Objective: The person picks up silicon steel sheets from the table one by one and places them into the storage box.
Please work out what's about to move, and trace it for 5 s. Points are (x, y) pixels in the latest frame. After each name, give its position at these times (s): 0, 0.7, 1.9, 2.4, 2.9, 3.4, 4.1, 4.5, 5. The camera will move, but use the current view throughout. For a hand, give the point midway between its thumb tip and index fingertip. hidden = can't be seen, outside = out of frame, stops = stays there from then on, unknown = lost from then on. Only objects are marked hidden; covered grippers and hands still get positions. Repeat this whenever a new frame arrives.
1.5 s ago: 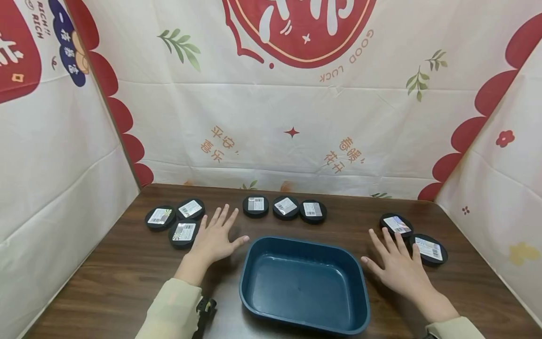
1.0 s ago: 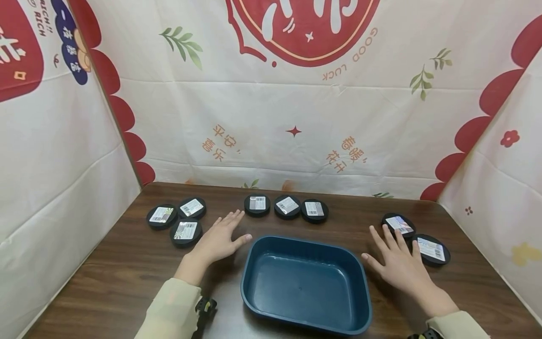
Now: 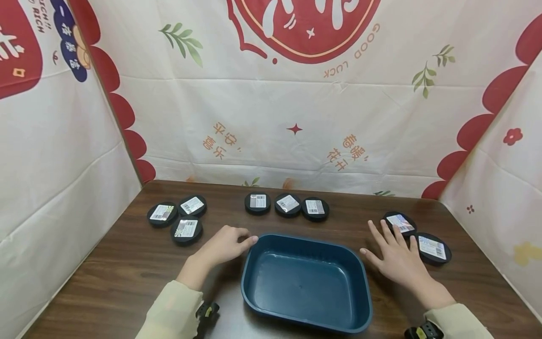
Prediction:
left hand: (264, 239) (264, 247) (259, 243) (258, 243) (257, 243) (257, 243) (254, 242) stops

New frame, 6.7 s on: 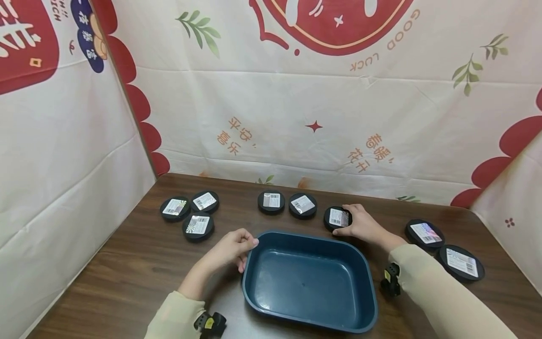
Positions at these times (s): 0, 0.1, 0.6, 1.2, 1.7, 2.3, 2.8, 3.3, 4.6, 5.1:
black round disc with white label: (338, 218) (339, 219) (347, 220) (358, 219) (362, 221) (358, 228) (353, 241) (344, 258) (329, 284) (326, 287)
right hand: (346, 218) (347, 218) (357, 219) (366, 218) (370, 221) (366, 228) (359, 242) (350, 259) (336, 284) (334, 288)

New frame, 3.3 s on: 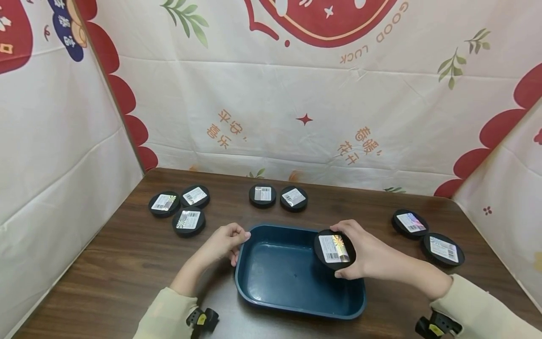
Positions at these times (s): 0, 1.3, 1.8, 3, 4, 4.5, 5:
black round disc with white label: (335, 250) (320, 275) stops
right hand: (341, 249) (327, 274) (325, 278) (326, 279) (325, 266) (333, 262) (347, 258)

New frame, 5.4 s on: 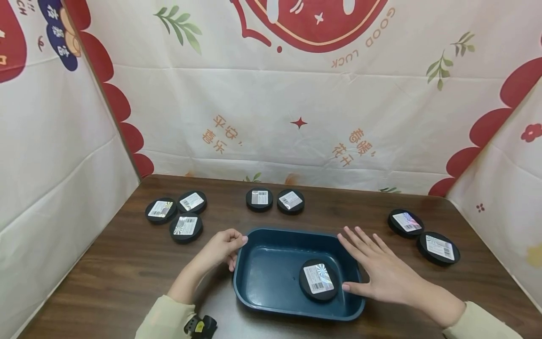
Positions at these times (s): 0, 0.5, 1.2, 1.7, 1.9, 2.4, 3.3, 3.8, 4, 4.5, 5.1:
right hand: (348, 259) (358, 256) (372, 256) (382, 255) (386, 252) (398, 248) (423, 243) (433, 242) (437, 241) (444, 240) (448, 240)

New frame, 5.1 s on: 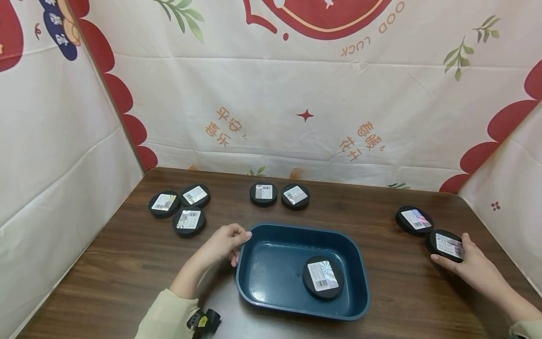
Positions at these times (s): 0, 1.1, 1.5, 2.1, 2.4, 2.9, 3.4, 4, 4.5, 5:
black round disc with white label: (448, 246) (450, 247) (449, 247) (452, 248) (451, 249) (452, 250) (450, 251) (443, 250) (438, 250) (429, 249)
right hand: (460, 240) (462, 243) (461, 245) (464, 246) (463, 246) (463, 246) (461, 247) (454, 248) (447, 248) (439, 248)

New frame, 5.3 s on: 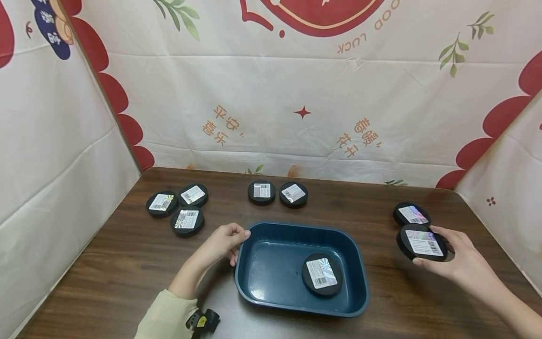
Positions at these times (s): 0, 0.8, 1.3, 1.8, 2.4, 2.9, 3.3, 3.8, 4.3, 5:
black round disc with white label: (423, 244) (416, 245) (407, 247) (398, 250) (381, 254) (372, 254) (363, 261) (345, 264) (332, 264) (325, 267)
right hand: (432, 243) (426, 245) (417, 248) (407, 252) (388, 255) (378, 255) (369, 261) (352, 264) (340, 263) (335, 266)

